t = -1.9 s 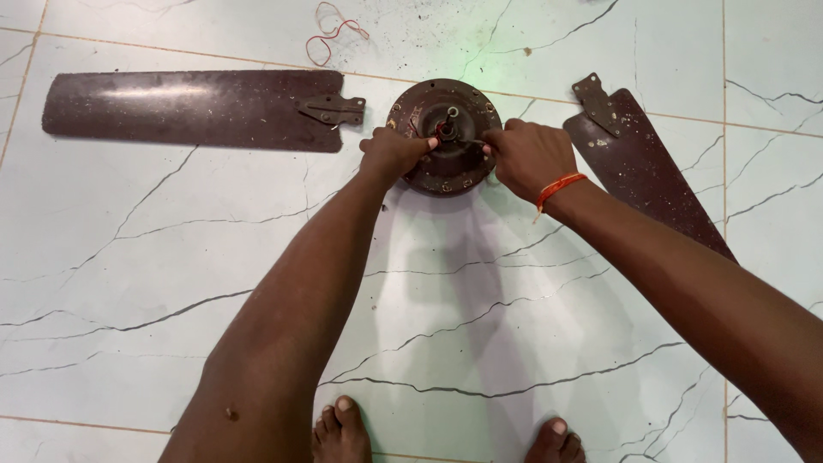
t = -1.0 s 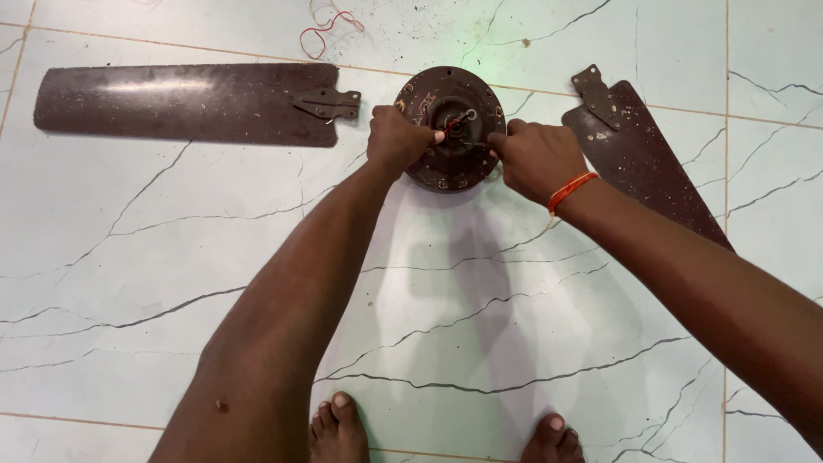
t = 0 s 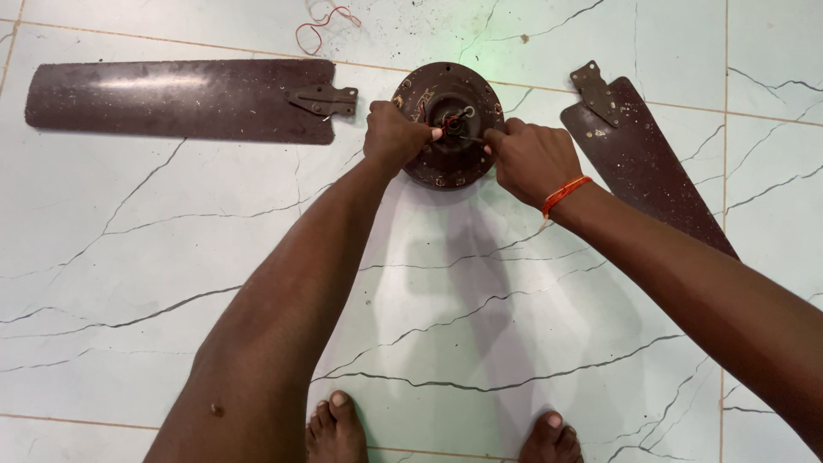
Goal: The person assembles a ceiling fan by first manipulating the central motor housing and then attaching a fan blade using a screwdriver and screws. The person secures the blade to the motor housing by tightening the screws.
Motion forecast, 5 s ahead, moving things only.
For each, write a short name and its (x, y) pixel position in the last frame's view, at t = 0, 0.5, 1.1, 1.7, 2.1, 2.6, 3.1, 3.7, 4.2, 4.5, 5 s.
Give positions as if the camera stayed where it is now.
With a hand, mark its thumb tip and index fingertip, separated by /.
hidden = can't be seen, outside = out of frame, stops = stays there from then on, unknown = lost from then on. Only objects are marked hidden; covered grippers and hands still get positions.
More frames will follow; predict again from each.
round brown fan motor housing: (447, 125) (447, 125) (449, 123) (447, 105) (445, 109) (443, 119) (435, 125) (442, 125) (452, 118) stops
small screwdriver: (485, 141) (484, 140) (480, 129) (478, 134) (476, 134) (475, 144) (477, 170) (485, 148) (472, 158) (464, 161) (463, 166)
left hand: (439, 134)/(393, 119) (439, 134)/(393, 117) (437, 133)/(386, 113) (429, 127)/(387, 96) (423, 132)/(378, 104) (423, 144)/(373, 120) (412, 149)/(379, 147) (397, 152)/(357, 144) (344, 152)/(351, 123) (327, 149)/(336, 97) (326, 153)/(330, 111)
right hand: (492, 148)/(491, 142) (494, 149)/(494, 143) (499, 142)/(499, 135) (475, 137)/(487, 140) (475, 139)/(481, 145) (476, 138)/(474, 169) (474, 171)/(485, 180) (479, 156)/(491, 160) (469, 171)/(473, 162) (461, 178)/(469, 159) (461, 179)/(471, 158)

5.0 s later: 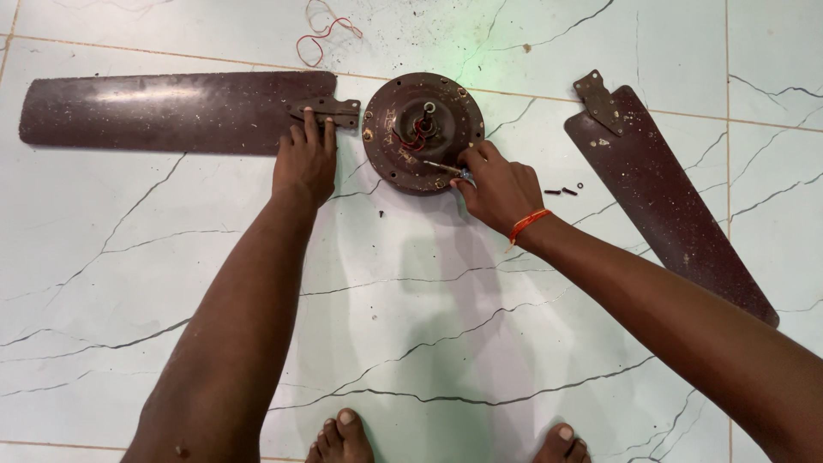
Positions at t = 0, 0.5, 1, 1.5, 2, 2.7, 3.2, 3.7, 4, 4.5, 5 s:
brown fan blade with gold motif: (183, 112) (187, 114) (186, 110) (191, 112) (186, 111) (191, 125) (194, 101) (212, 94) (290, 121) (335, 173) (344, 167)
small screwdriver: (457, 171) (455, 176) (454, 175) (453, 176) (452, 177) (451, 178) (453, 172) (462, 137) (491, 95) (480, 150) (483, 159)
left hand: (323, 160)/(326, 117) (318, 168)/(328, 132) (307, 158)/(298, 114) (312, 155)/(307, 137) (328, 150)/(303, 94) (326, 161)/(296, 105) (329, 112)/(316, 80) (359, 100)/(355, 80) (446, 97)/(453, 81) (430, 205)/(456, 154) (401, 200)/(430, 140)
right hand: (455, 184)/(464, 163) (456, 187)/(468, 165) (461, 186)/(469, 163) (463, 187)/(469, 166) (460, 186)/(468, 164) (458, 187)/(464, 164) (466, 180)/(460, 164) (451, 149)/(461, 146) (478, 88)/(460, 125) (463, 168)/(469, 182) (467, 175)/(478, 186)

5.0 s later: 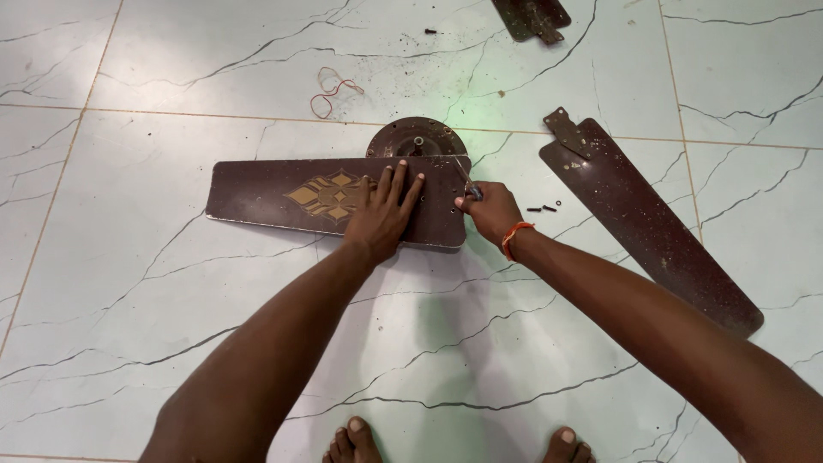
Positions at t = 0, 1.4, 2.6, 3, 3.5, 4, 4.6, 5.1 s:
brown fan blade with gold motif: (339, 198) (331, 207) (341, 225) (336, 222) (342, 221) (330, 219) stops
small screwdriver: (471, 186) (465, 199) (480, 221) (495, 215) (491, 217) (489, 215) (481, 208) (483, 206)
left hand: (396, 227)/(420, 171) (401, 242)/(422, 191) (432, 275)/(445, 221) (440, 251)/(442, 208) (438, 252)/(447, 174) (429, 208)/(443, 151) (428, 205)/(424, 164) (428, 202)/(423, 163)
right hand: (457, 201)/(467, 212) (455, 215)/(466, 224) (466, 233)/(475, 228) (493, 215)/(501, 233) (489, 223)/(490, 217) (480, 216)/(484, 217) (476, 213)/(481, 213) (476, 209)/(481, 210)

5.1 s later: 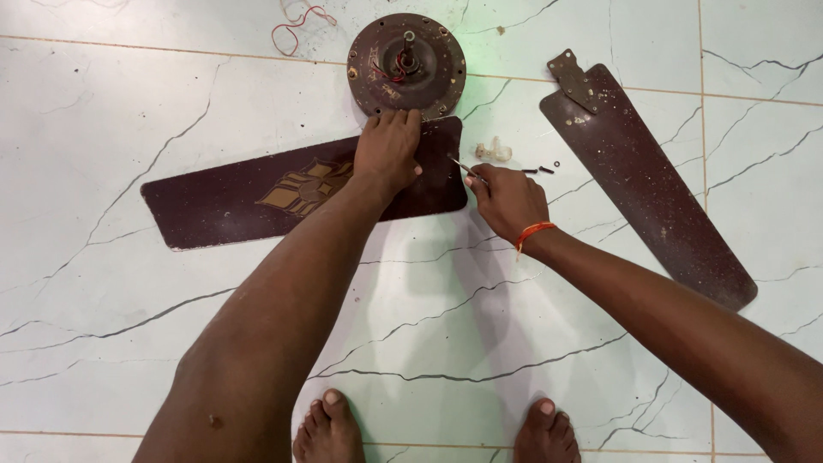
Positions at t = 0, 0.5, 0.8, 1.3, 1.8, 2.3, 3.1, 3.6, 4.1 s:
brown fan blade with gold motif: (309, 186) (311, 187) (309, 189) (306, 195) (307, 199) (306, 207) (302, 196) stops
small screwdriver: (476, 175) (475, 171) (474, 170) (468, 165) (469, 165) (466, 165) (468, 160) (465, 157) (475, 160)
left hand: (416, 170)/(411, 126) (418, 169)/(414, 124) (418, 169)/(412, 126) (418, 170)/(415, 123) (418, 172)/(421, 114) (418, 170)/(418, 122) (414, 167)/(423, 114) stops
right hand: (469, 179)/(474, 180) (468, 177)/(475, 177) (467, 175)/(473, 174) (463, 169)/(469, 172) (465, 169)/(470, 172) (457, 170)/(462, 175) (467, 165)/(468, 166) (464, 159)/(466, 169) (471, 167)/(474, 161)

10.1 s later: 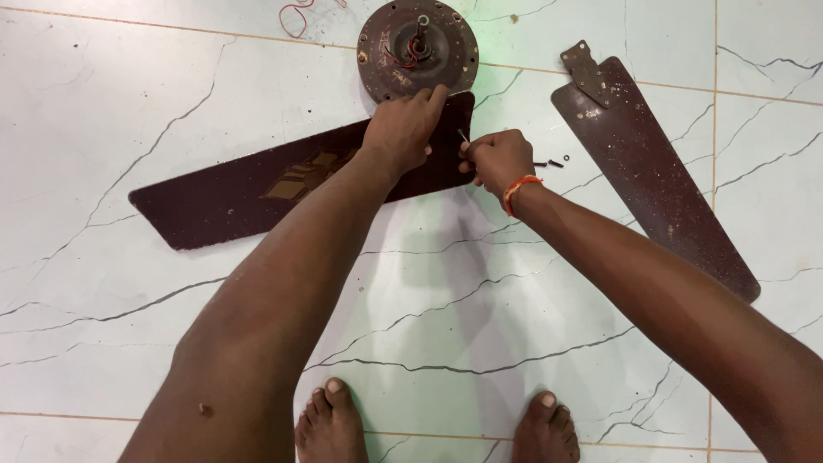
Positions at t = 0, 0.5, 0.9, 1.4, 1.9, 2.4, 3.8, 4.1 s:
brown fan blade with gold motif: (307, 175) (311, 177) (311, 178) (313, 170) (309, 175) (320, 154) (330, 144) (321, 147)
small screwdriver: (472, 148) (478, 147) (480, 143) (480, 147) (492, 161) (501, 154) (499, 136) (493, 152)
left hand: (425, 153)/(434, 103) (428, 151)/(441, 103) (427, 150)/(440, 101) (428, 146)/(443, 99) (427, 125)/(426, 90) (439, 123)/(453, 101) (450, 192)/(448, 150) (437, 176)/(446, 134)
right hand: (466, 148)/(464, 161) (472, 150)/(474, 153) (476, 145)/(481, 153) (469, 147)/(473, 165) (488, 170)/(485, 154) (492, 163)/(492, 168) (499, 147)/(501, 134) (497, 159)/(495, 152)

